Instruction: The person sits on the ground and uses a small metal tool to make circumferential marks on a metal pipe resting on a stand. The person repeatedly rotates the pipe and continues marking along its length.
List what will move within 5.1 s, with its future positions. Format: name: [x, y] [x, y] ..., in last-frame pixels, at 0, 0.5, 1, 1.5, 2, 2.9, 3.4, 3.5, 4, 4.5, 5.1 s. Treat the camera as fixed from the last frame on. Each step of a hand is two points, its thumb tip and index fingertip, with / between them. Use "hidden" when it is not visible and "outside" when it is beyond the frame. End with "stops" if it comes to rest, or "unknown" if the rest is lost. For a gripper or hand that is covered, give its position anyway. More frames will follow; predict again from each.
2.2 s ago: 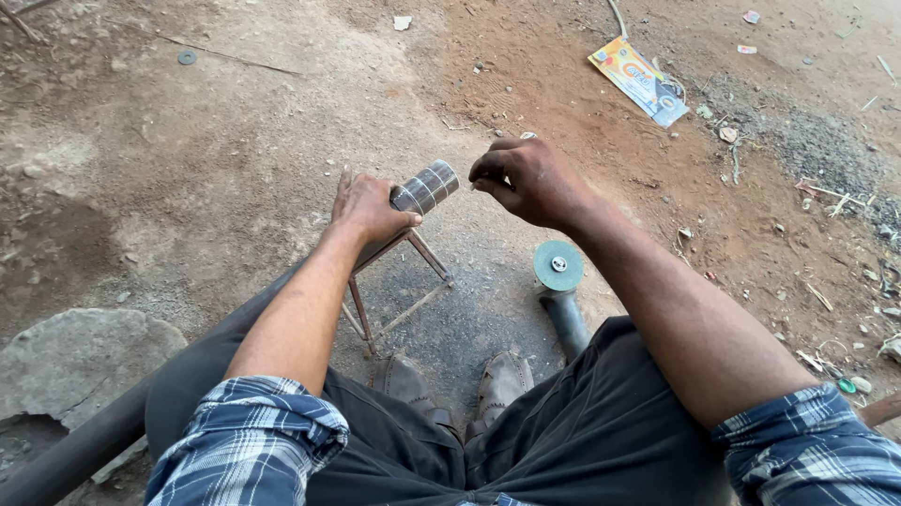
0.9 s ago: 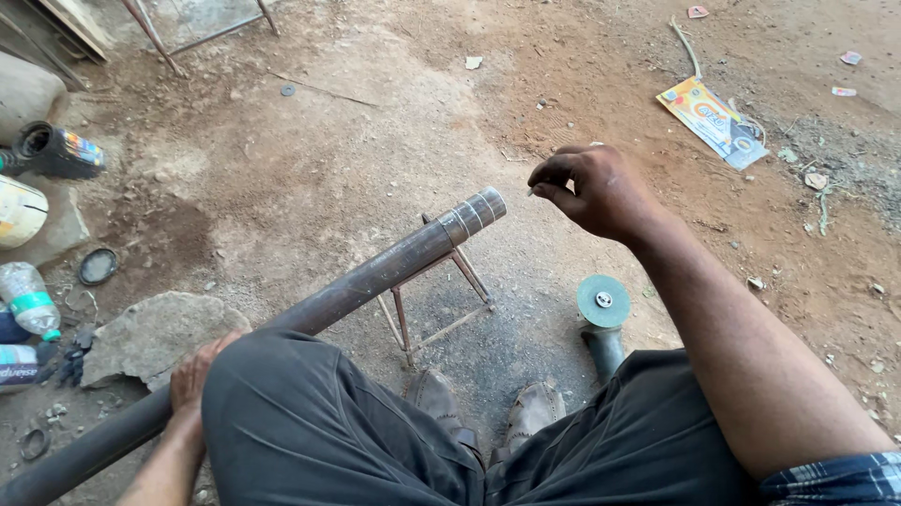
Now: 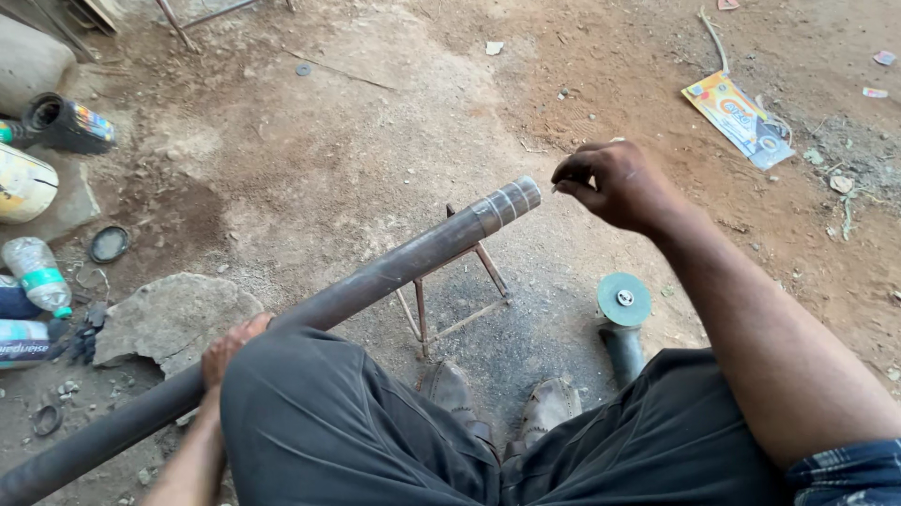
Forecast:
long dark metal pipe: [317, 311] [275, 313] [310, 298] [316, 280] [330, 266] [334, 270] [340, 263] [342, 264] [349, 259] [358, 257] [391, 248]
small white marking tool: [553, 190] [557, 188] [555, 197] [547, 199] [545, 203] [551, 209] [558, 205] [555, 205] [558, 202] stops
left hand: [283, 332]/[270, 321] [307, 341]/[306, 326] [285, 327]/[280, 314] [498, 224]/[463, 170] [487, 231]/[459, 202] [489, 230]/[465, 201] [486, 233]/[466, 201] [490, 239]/[472, 186] [483, 231]/[470, 201] [487, 227]/[469, 198] [488, 235]/[465, 211]
right hand: [559, 188]/[556, 184] [565, 189]/[564, 183] [559, 194]/[558, 189] [551, 199]/[547, 193] [550, 203]/[548, 199] [557, 208]/[555, 203] [564, 205]/[561, 200] [561, 205]/[559, 200] [562, 201]/[559, 194] [563, 202]/[561, 195] [566, 200]/[567, 196]

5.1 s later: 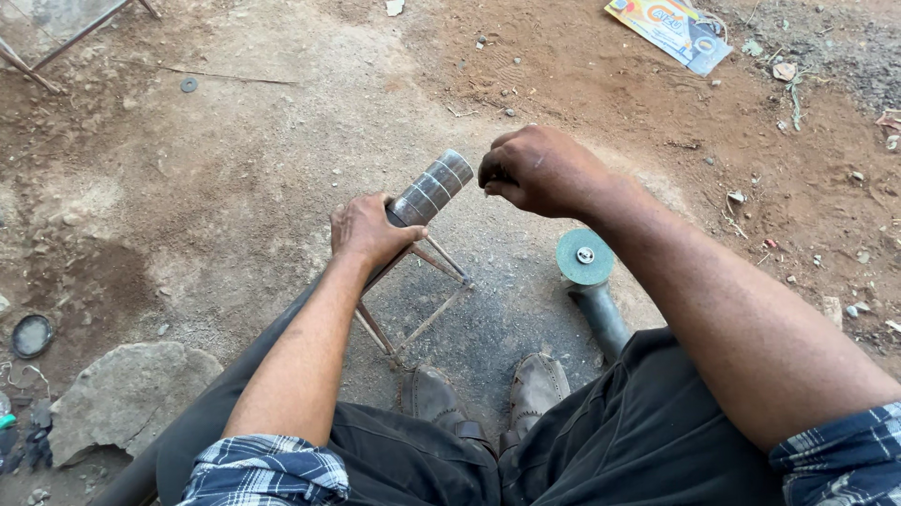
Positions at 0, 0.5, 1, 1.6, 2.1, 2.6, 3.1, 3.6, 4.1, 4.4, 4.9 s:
left hand: [427, 238]/[398, 218] [431, 243]/[393, 200] [431, 236]/[399, 209] [428, 232]/[403, 221] [426, 230]/[406, 217] [430, 236]/[397, 211] [424, 242]/[391, 215] [423, 240]/[395, 218] stops

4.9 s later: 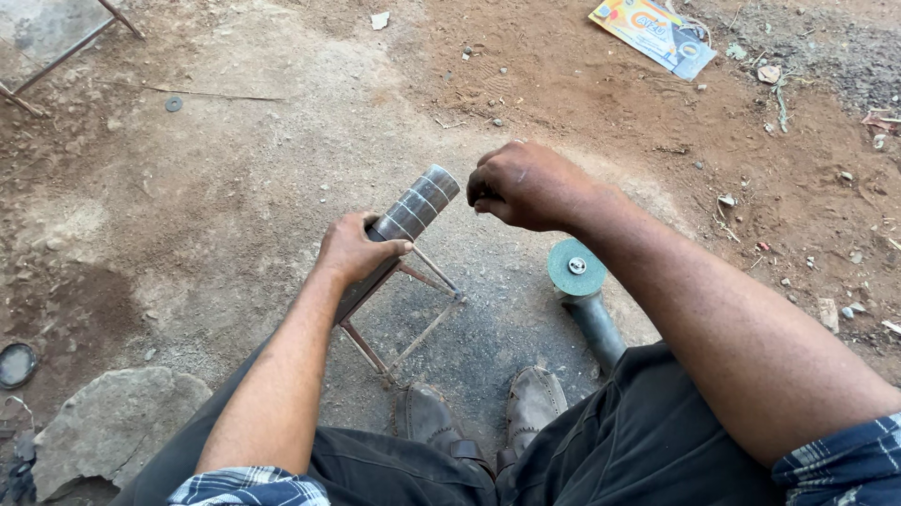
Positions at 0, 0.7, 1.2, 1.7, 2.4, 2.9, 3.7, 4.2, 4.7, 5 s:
left hand: [410, 252]/[385, 234] [414, 256]/[375, 216] [413, 258]/[375, 213] [411, 247]/[377, 215] [409, 247]/[386, 227] [416, 259]/[379, 226] [413, 254]/[386, 234] stops

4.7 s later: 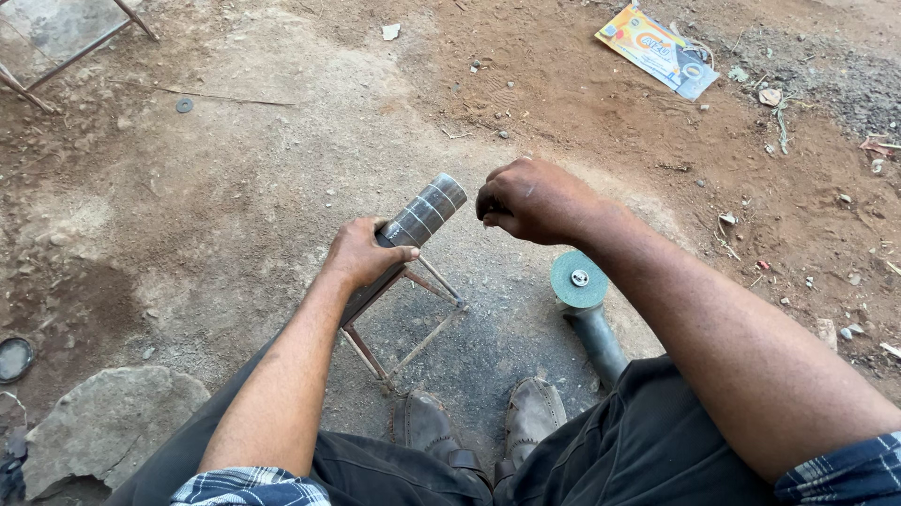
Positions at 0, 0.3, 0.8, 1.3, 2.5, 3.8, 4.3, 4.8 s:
long dark metal pipe: [258, 360] [258, 360] [260, 361] [265, 373] [270, 379] hidden hidden [294, 365]
small white marking tool: [484, 226] [485, 226] [484, 227] [478, 231] [479, 244] hidden hidden hidden
left hand: [419, 258]/[395, 236] [419, 258]/[394, 236] [419, 260]/[393, 239] [270, 246]/[247, 211] [237, 434]/[238, 425] unknown
right hand: [487, 221]/[484, 220] [488, 222]/[487, 219] [486, 222]/[485, 220] [480, 227]/[477, 221] [481, 244]/[479, 234] [449, 239]/[448, 231] [440, 239]/[439, 231] [448, 228]/[443, 222]

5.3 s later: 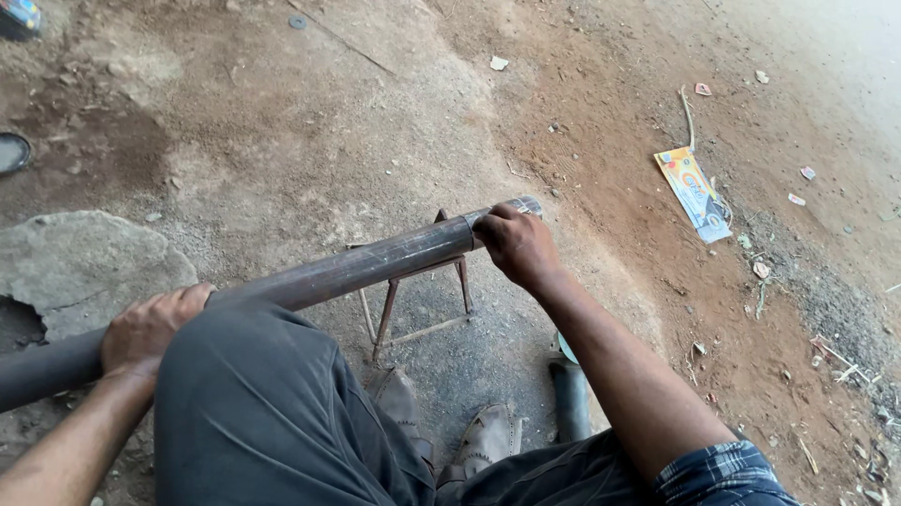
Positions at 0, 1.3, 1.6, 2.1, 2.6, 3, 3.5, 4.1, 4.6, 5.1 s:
long dark metal pipe: [275, 292] [280, 306] [270, 306] [272, 309] [266, 306] [272, 302] [268, 293] [273, 297] [257, 296] [256, 295]
left hand: [216, 314]/[202, 289] [312, 281]/[310, 263] [289, 292]/[289, 268] [254, 322]/[250, 288] [234, 327]/[225, 308] [231, 323]/[215, 315] [233, 313]/[224, 305] [230, 319]/[225, 293] [226, 310]/[212, 300] [232, 319]/[218, 308]
right hand: [477, 232]/[477, 229] [459, 246]/[453, 233] [454, 244]/[451, 235] [465, 246]/[452, 237] [473, 228]/[463, 227] stops

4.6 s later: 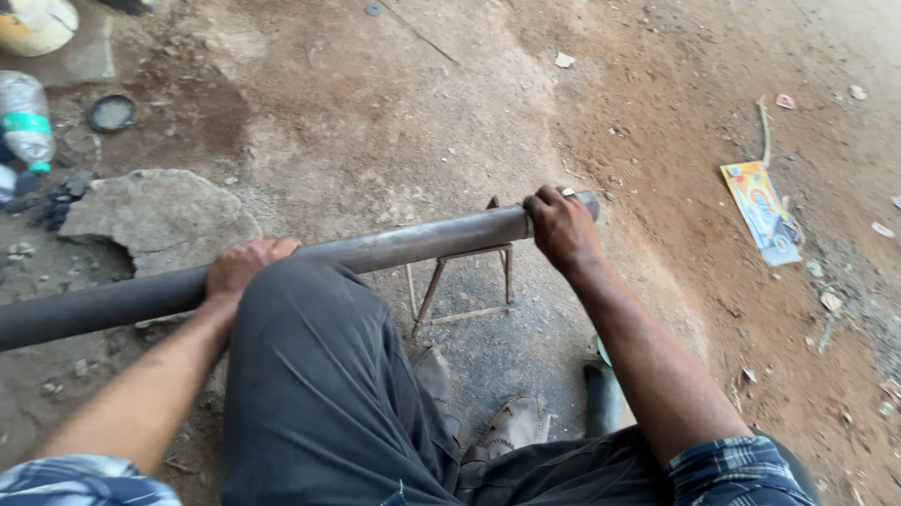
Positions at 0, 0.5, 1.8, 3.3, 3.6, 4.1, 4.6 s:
long dark metal pipe: [331, 254] [331, 251] [331, 251] [343, 238] [348, 244] stops
small white marking tool: hidden hidden hidden [665, 202] [643, 209] [636, 214] [633, 215]
left hand: [304, 263]/[292, 254] [310, 269]/[298, 260] [309, 259]/[300, 245] [525, 237]/[515, 165] [530, 250]/[514, 196] [524, 247]/[509, 212] [524, 245]/[508, 218]
right hand: [538, 210]/[526, 207] [539, 212]/[528, 208] [539, 213]/[529, 208] [675, 206]/[676, 199] [650, 211]/[650, 205] [642, 217]/[641, 210] [639, 217]/[638, 211]

